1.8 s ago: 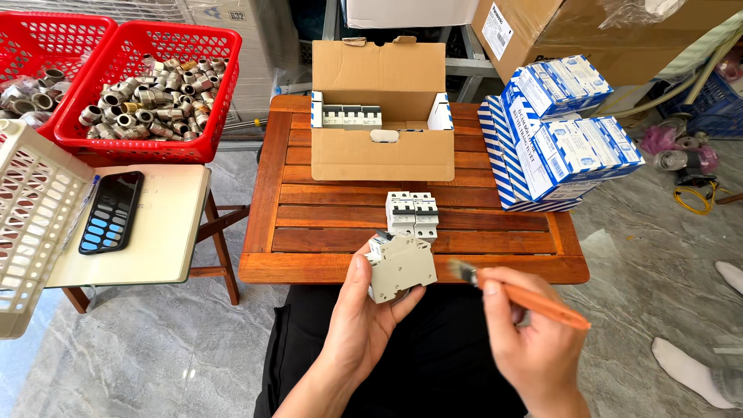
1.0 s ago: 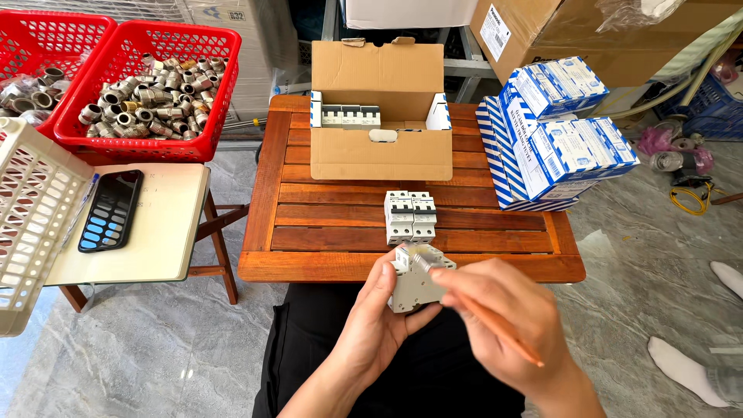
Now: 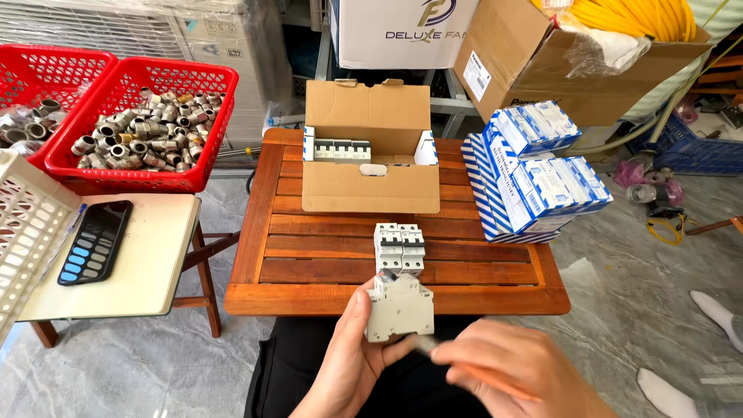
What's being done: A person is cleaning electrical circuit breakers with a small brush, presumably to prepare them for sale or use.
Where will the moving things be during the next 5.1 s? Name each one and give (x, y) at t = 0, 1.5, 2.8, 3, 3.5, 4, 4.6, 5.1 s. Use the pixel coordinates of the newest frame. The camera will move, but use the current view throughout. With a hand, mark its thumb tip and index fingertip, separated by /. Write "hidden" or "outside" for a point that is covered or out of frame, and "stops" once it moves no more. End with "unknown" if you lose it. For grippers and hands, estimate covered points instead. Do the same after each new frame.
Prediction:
white circuit breaker: (399, 308) (403, 314) (387, 306) (378, 305) (382, 305) (395, 311) (396, 314) (386, 313)
small orange-handled brush: (474, 370) (462, 346) (419, 381) (478, 341) (499, 331) (434, 388) (482, 350) (511, 319)
left hand: (363, 295)/(392, 280) (374, 298)/(400, 281) (348, 296)/(371, 273) (338, 294)/(362, 272) (345, 294)/(367, 273) (360, 296)/(386, 281) (358, 297)/(384, 279) (348, 292)/(385, 284)
right hand: (448, 374)/(435, 356) (426, 355)/(412, 338) (406, 350)/(396, 343) (448, 329)/(439, 323) (467, 320)/(458, 310) (408, 368)/(397, 356) (448, 351)/(436, 330) (490, 317)/(481, 331)

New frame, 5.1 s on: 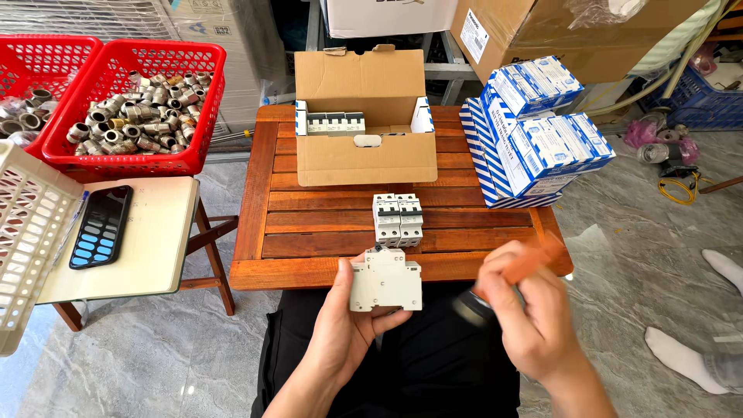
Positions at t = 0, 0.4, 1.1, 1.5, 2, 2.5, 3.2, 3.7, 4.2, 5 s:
white circuit breaker: (384, 280) (406, 288) (388, 289) (393, 298) (384, 295) (380, 293) (392, 294) (391, 304) stops
small orange-handled brush: (506, 279) (473, 280) (527, 295) (490, 287) (479, 305) (484, 315) (451, 359) (449, 338) (453, 324) (463, 337)
left hand: (345, 261)/(383, 253) (362, 267)/(397, 259) (349, 269)/(411, 245) (350, 280)/(414, 252) (342, 278)/(404, 250) (338, 275)/(400, 248) (353, 271)/(411, 253) (357, 281)/(417, 266) (350, 276)/(418, 269) (355, 283)/(412, 257)
right hand: (485, 278)/(477, 291) (417, 310)/(463, 312) (487, 290)/(479, 291) (453, 281)/(450, 272) (445, 295)/(441, 292) (448, 307)/(441, 300) (425, 344)/(419, 328) (410, 343)/(404, 330) (435, 329)/(426, 313) (420, 310)/(415, 311)

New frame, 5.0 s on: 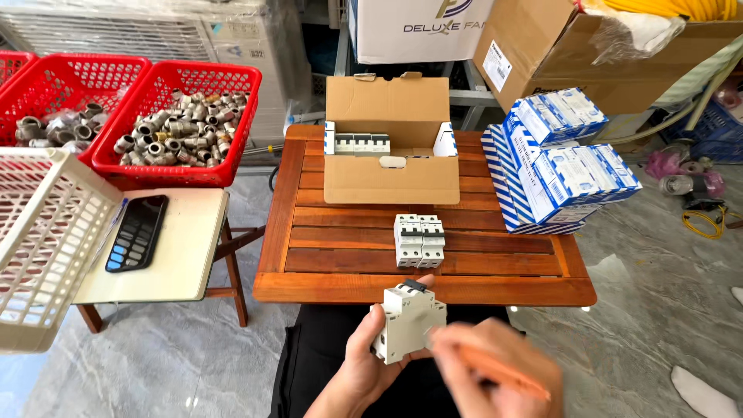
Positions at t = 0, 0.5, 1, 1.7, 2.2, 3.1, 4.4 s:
white circuit breaker: (409, 320) (411, 323) (403, 320) (388, 319) (402, 325) (393, 320) (441, 241)
small orange-handled brush: (485, 363) (483, 369) (497, 359) (459, 398) (460, 406) (523, 342) (498, 226)
left hand: (376, 302)/(431, 278) (380, 310)/(431, 282) (374, 312)/(425, 276) (350, 309)/(405, 268) (365, 304)/(424, 280) (354, 296)/(422, 280) (446, 298)/(414, 199)
right hand: (442, 333)/(437, 334) (445, 342)/(439, 341) (465, 345)/(457, 342) (423, 371)/(419, 369) (436, 398)/(418, 374) (481, 344)/(468, 329) (445, 265)/(450, 215)

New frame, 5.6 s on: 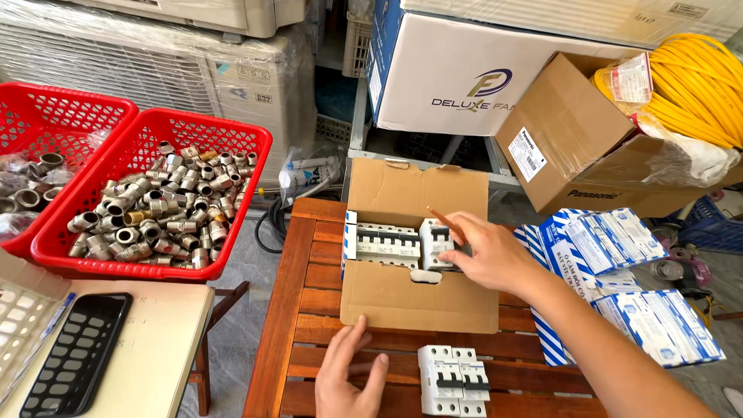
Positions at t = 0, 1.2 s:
small orange-handled brush: (449, 225) outside
left hand: (381, 357)/(365, 320) outside/(420, 356)
right hand: (440, 256)/(460, 248) outside

